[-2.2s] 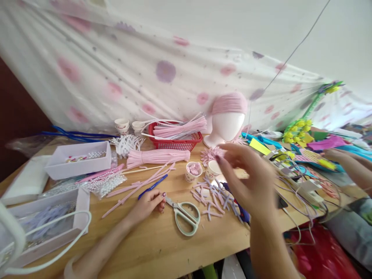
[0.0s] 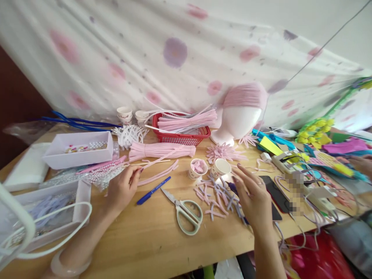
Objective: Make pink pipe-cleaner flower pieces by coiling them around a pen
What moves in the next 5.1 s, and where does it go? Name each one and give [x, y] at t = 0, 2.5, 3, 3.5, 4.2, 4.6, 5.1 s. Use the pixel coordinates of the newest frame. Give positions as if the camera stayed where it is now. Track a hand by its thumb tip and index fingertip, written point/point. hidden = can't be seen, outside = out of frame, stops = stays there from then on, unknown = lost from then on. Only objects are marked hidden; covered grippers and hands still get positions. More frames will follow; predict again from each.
blue pen: [153, 191] [159, 191] [160, 179] [162, 201] [170, 194] [170, 215] [154, 182]
pink pipe cleaner: [152, 163] [169, 188] [167, 182] [179, 195] [177, 203] [164, 206] [145, 187]
left hand: [138, 172]/[141, 170] [155, 193]/[153, 196] [152, 187]/[151, 190] [160, 202]/[164, 200] [158, 197]/[158, 201] [162, 217]/[158, 216] [150, 191]/[144, 189]
right hand: [239, 181]/[232, 176] [280, 172]/[279, 168] unknown

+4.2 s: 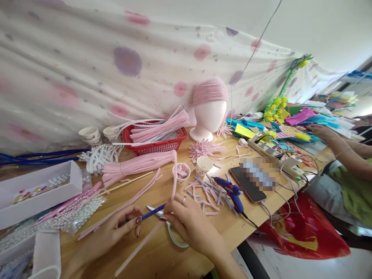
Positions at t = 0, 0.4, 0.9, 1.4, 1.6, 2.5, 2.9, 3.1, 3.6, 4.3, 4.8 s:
blue pen: [150, 214] [151, 239] [126, 209] [137, 202] [137, 212] [146, 210] [144, 214] [146, 218] [131, 211] [132, 203] [118, 208]
pink pipe cleaner: [163, 219] [149, 228] [122, 215] [137, 204] [139, 217] [147, 210] [148, 211] [151, 214] [134, 212] [144, 214] [133, 217]
left hand: [142, 219]/[145, 223] [147, 243]/[145, 241] [126, 218]/[123, 216] [139, 203]/[140, 199] [145, 209]/[146, 213] [144, 212]/[143, 204] [139, 207]/[141, 213] [140, 216]/[140, 219] [133, 212]/[130, 213] [129, 207]/[134, 197] [114, 216]/[110, 211]
right hand: [165, 213]/[165, 218] [152, 219]/[154, 220] [145, 220]/[145, 217] [160, 216]/[154, 216] [152, 211]/[156, 215] [162, 195]/[165, 206] [158, 197]/[160, 209] [161, 196]/[161, 206] [150, 226]/[150, 240] [125, 240]/[132, 221] [158, 211]/[167, 234]

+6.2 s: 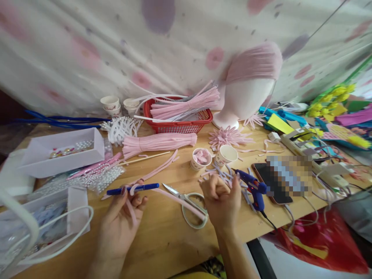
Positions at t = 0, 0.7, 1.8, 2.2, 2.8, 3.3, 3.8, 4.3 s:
blue pen: [133, 189] [158, 198] [171, 200] [163, 196] [164, 197] [166, 197] [165, 218] [162, 201]
pink pipe cleaner: [146, 188] [160, 199] [171, 200] [164, 196] [164, 198] [166, 197] [171, 219] [161, 202]
left hand: [128, 188]/[129, 186] [162, 199]/[154, 203] [169, 207]/[163, 203] [165, 208]/[159, 197] [165, 202]/[164, 194] [164, 199]/[165, 195] [171, 220]/[169, 224] [161, 203]/[156, 199]
right hand: [237, 177]/[211, 198] [178, 198]/[173, 190] [180, 189]/[174, 197] [169, 205]/[168, 212] [169, 218]/[167, 222] [169, 220]/[175, 219] [182, 214]/[190, 223] [169, 205]/[164, 216]

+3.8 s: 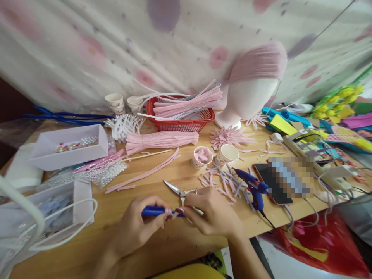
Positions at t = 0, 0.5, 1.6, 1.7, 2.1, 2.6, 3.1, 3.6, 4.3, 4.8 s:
blue pen: [166, 212] [164, 196] [138, 186] [141, 185] [149, 185] [150, 182] [158, 188] [166, 200] [171, 220] [161, 204]
pink pipe cleaner: [171, 214] [163, 197] [141, 184] [144, 184] [150, 187] [149, 185] [157, 189] [166, 200] [173, 221] [161, 204]
left hand: [172, 214]/[170, 218] [163, 198]/[157, 195] [138, 187]/[134, 188] [140, 187]/[135, 188] [146, 184]/[141, 186] [143, 188]/[144, 181] [154, 188]/[153, 190] [166, 202]/[168, 197] [171, 211]/[160, 223] [158, 204]/[160, 202]
right hand: [182, 209]/[190, 218] [170, 200]/[165, 211] [184, 183]/[191, 190] [183, 183]/[191, 189] [178, 187]/[183, 192] [183, 190]/[183, 206] [163, 199]/[163, 202] [174, 211]/[178, 221] [182, 217]/[186, 230] [166, 208]/[166, 226]

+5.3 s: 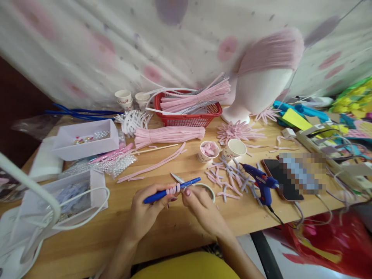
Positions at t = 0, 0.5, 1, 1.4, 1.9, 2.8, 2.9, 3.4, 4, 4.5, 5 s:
blue pen: [172, 191] [181, 186] [183, 186] [183, 189] [183, 190] [184, 182] [185, 182] [193, 165] [191, 169] [183, 187] [181, 186]
pink pipe cleaner: [173, 190] [179, 186] [182, 186] [177, 189] [181, 190] [189, 185] [189, 185] [188, 164] [183, 169] [178, 188] [178, 188]
left hand: [172, 193]/[172, 190] [173, 190]/[173, 198] [172, 192]/[181, 199] [166, 191]/[175, 198] [174, 195]/[179, 190] [177, 202]/[183, 205] [176, 203]/[183, 204] [207, 218]/[201, 178] [190, 210]/[199, 191] [173, 194]/[170, 185] [179, 190]/[172, 188]
right hand: [182, 189]/[183, 206] [196, 179]/[188, 198] [198, 176]/[191, 193] [191, 184]/[187, 197] [188, 188]/[181, 196] [193, 173]/[199, 195] [193, 172]/[198, 196] [198, 158]/[191, 180] [194, 162]/[187, 187] [188, 179]/[181, 203] [187, 176]/[183, 199]

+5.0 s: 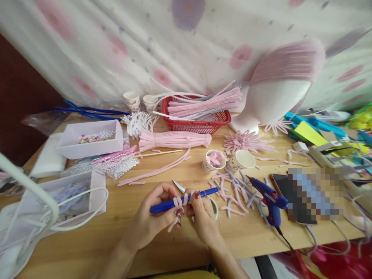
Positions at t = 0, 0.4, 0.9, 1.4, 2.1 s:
blue pen: [184, 200] [183, 202] [180, 202] [174, 207] [183, 199]
left hand: [182, 205]/[174, 200] [183, 209]/[183, 195] [178, 209]/[183, 197] [176, 213]/[180, 206] [179, 199]/[180, 198]
right hand: [192, 190]/[184, 213] [194, 191]/[183, 211] [189, 212]/[174, 231] [194, 215]/[202, 228] [186, 208]/[184, 221]

